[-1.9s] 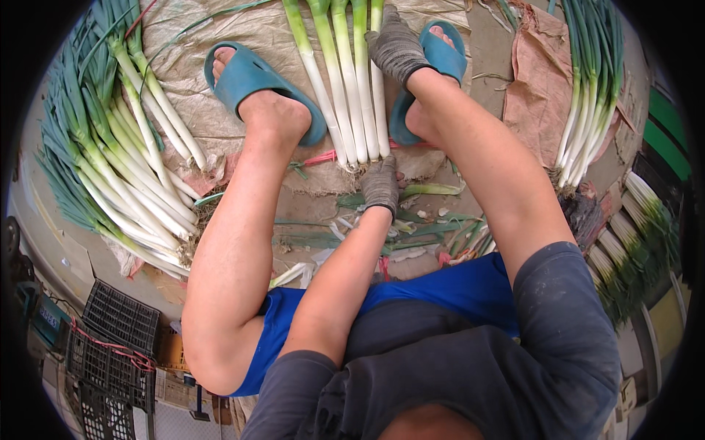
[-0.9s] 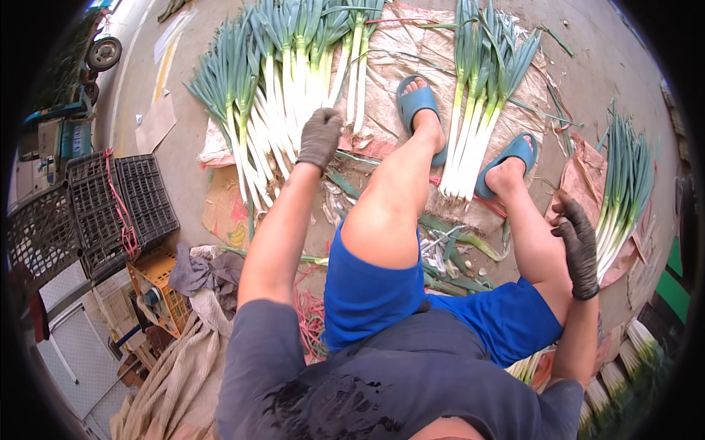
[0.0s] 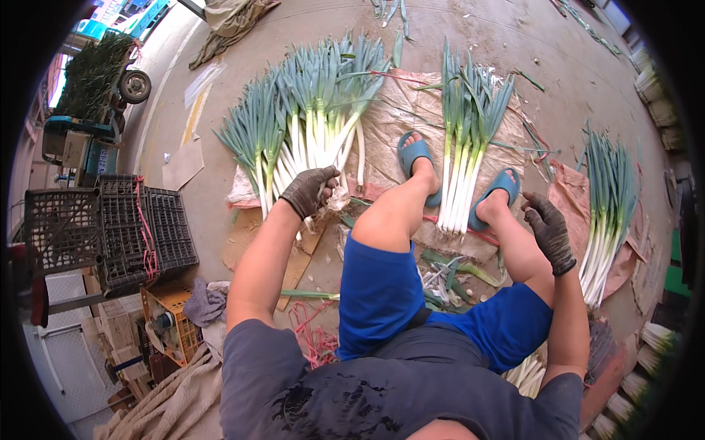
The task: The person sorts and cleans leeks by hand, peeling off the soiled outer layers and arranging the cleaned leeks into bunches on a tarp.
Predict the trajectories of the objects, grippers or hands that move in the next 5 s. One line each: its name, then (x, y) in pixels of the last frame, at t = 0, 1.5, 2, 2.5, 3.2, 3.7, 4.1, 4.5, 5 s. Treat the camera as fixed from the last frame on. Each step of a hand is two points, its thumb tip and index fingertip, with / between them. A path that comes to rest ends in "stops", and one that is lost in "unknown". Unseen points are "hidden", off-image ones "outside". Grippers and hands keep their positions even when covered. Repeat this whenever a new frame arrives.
leek with white stalk and green leaves: (352, 121) (433, 188) (429, 236) (494, 158) (461, 144) (458, 158) (460, 157) (456, 144) (456, 144)
torn yellow-green leek leaf: hidden (307, 71) (261, 100) (274, 150) (292, 209) stops
left hand: (333, 168)/(339, 174) (326, 123)/(356, 116) (272, 147)/(287, 147) (484, 270)/(476, 254) (449, 228)/(441, 224) (442, 239)/(437, 236) (444, 239)/(435, 237) (422, 134)/(415, 136) (371, 177)/(363, 175)
right hand: (529, 214)/(526, 198) (441, 251)/(419, 233) (433, 268)/(428, 259) (489, 177)/(490, 174) (454, 151)/(460, 142) (451, 166)/(462, 153) (455, 166)/(467, 154) (509, 170)/(508, 150) (513, 213)/(512, 189)

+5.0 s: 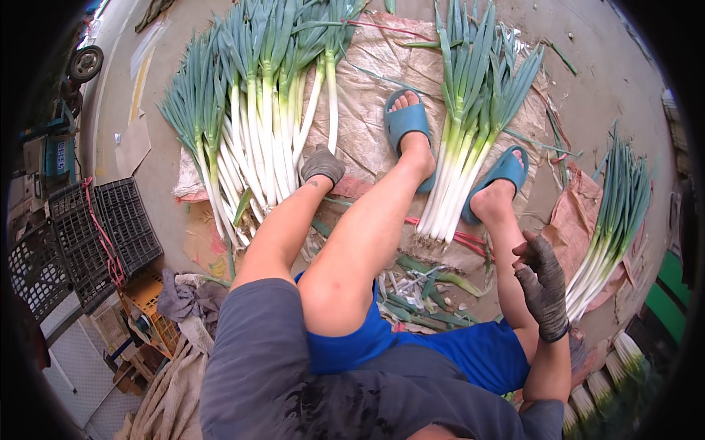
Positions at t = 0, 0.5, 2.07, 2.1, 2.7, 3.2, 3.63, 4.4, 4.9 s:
leek with white stalk and green leaves: (332, 68) (276, 110) (472, 139) (463, 136) (467, 138) (467, 138) hidden hidden hidden
leek with white stalk and green leaves: hidden hidden hidden hidden (222, 116) (235, 101) (198, 141) (650, 240) (499, 145)
left hand: (339, 159)/(329, 155) (282, 253)/(270, 241) (437, 243)/(436, 250) (434, 243)/(435, 250) (478, 272)/(475, 257) (284, 177)/(273, 174) (199, 221)/(214, 228) (494, 303)/(485, 299) (453, 248)/(451, 253)
right hand: (518, 268)/(527, 235) (451, 289)/(451, 258) (458, 167)/(476, 151) (454, 166)/(470, 150) (514, 168)/(522, 148) (499, 280)/(500, 257) (447, 310)/(445, 284) (606, 180)/(593, 175) (483, 156)/(502, 152)

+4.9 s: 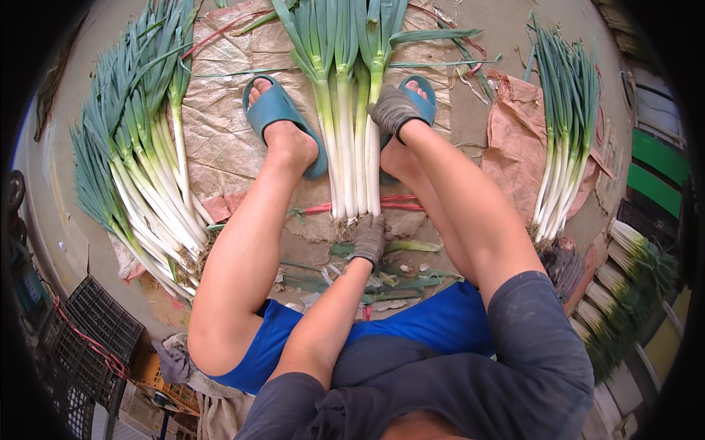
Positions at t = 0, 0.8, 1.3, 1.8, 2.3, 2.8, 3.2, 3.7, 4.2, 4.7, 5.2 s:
leek with white stalk and green leaves: (376, 86) (356, 100) (356, 100) (356, 100) hidden hidden hidden hidden hidden hidden hidden
leek with white stalk and green leaves: hidden hidden (79, 291) (112, 185) (116, 357) (291, 99) (364, 78) (351, 84) hidden hidden hidden
leek with white stalk and green leaves: hidden hidden hidden hidden hidden hidden hidden hidden (132, 259) (131, 238) (141, 371)
left hand: (383, 214)/(385, 219) (383, 220)/(386, 224) (162, 306)/(157, 297) (165, 225)/(162, 230) (200, 375)/(214, 373) (362, 313)/(359, 306) (369, 215)/(371, 218) (389, 231)/(385, 228) (152, 293)/(155, 290) (171, 281)/(172, 281) (221, 399)/(237, 402)
right hand: (376, 102)/(397, 88) (364, 78)/(378, 54) (462, 185)/(455, 154) (460, 203)/(453, 178) (314, 352)/(289, 331) (296, 171)/(302, 134) (354, 111)/(365, 95) (369, 112)/(380, 87) (470, 152)/(464, 127) (456, 189)/(449, 161) (281, 381)/(258, 356)

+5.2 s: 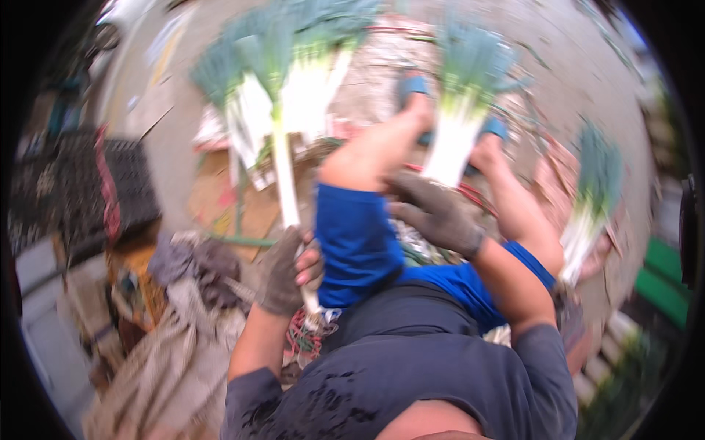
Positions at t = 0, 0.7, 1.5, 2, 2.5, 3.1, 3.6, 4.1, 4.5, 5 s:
leek with white stalk and green leaves: (278, 115) (500, 103) (477, 112) (475, 112) hidden hidden hidden hidden hidden hidden
leek with white stalk and green leaves: (227, 103) (227, 103) (227, 103) (227, 103) (227, 103) (242, 103) (242, 108) (451, 68) (455, 97) (456, 97)
left hand: (291, 225)/(309, 234) (463, 193)/(454, 190) (446, 197)/(447, 203) (451, 201)/(449, 201) (228, 156)/(227, 152) (258, 166)/(257, 167) (286, 220)/(298, 218) (453, 153)/(443, 148) (435, 187)/(425, 192) (437, 192)/(423, 192)
right hand: (397, 208)/(392, 176) (493, 105)/(498, 101) (474, 114)/(485, 105) (480, 130)/(486, 113) (516, 166)/(515, 148) (504, 178)/(500, 158) (349, 176)/(341, 144) (455, 60)/(451, 47) (447, 123)/(456, 117) (458, 121)/(468, 111)

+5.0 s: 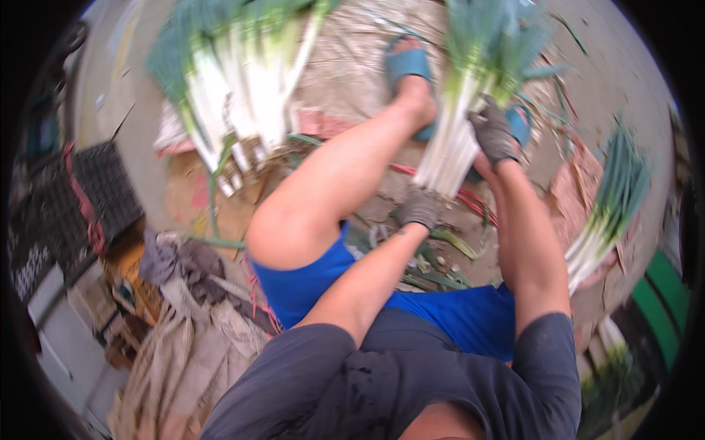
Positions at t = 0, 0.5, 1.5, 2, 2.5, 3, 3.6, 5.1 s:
leek with white stalk and green leaves: hidden hidden (223, 107) (535, 78) (470, 89) (483, 85) hidden hidden
leek with white stalk and green leaves: hidden hidden hidden hidden hidden hidden (243, 44) (400, 129)
left hand: (436, 196)/(420, 191) (247, 102)/(252, 103) (293, 302)/(298, 307) (465, 204)/(454, 198) (427, 202)/(428, 205) (469, 225)/(465, 207) (272, 118)/(262, 122) (333, 338)/(327, 329)
right hand: (473, 113)/(487, 98) (522, 177)/(528, 151) (375, 261)/(375, 211) (512, 110)/(516, 96) (460, 124)/(474, 108) (501, 139)/(510, 118) (467, 199)/(473, 170) (326, 281)/(330, 222)

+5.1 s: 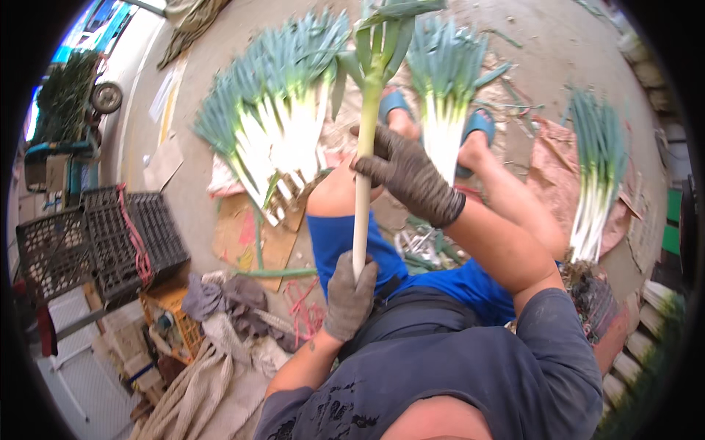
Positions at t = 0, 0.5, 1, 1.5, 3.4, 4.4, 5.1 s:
leek with white stalk and green leaves: (372, 93) (495, 10) (452, 111) (462, 111) hidden hidden hidden
leek with white stalk and green leaves: hidden hidden hidden hidden (268, 147) (422, 101) (424, 107)
left hand: (371, 260)/(366, 259) (469, 134)/(471, 125) (446, 201)/(448, 205) (448, 204)/(451, 211) (313, 249)/(317, 254) (426, 192)/(417, 187) (426, 197)/(424, 195)
right hand: (356, 162)/(355, 144) (484, 29)/(482, 25) (448, 123)/(459, 116) (452, 78)/(464, 65) (357, 218)/(348, 194) (423, 113)/(429, 106) (421, 124)/(426, 104)

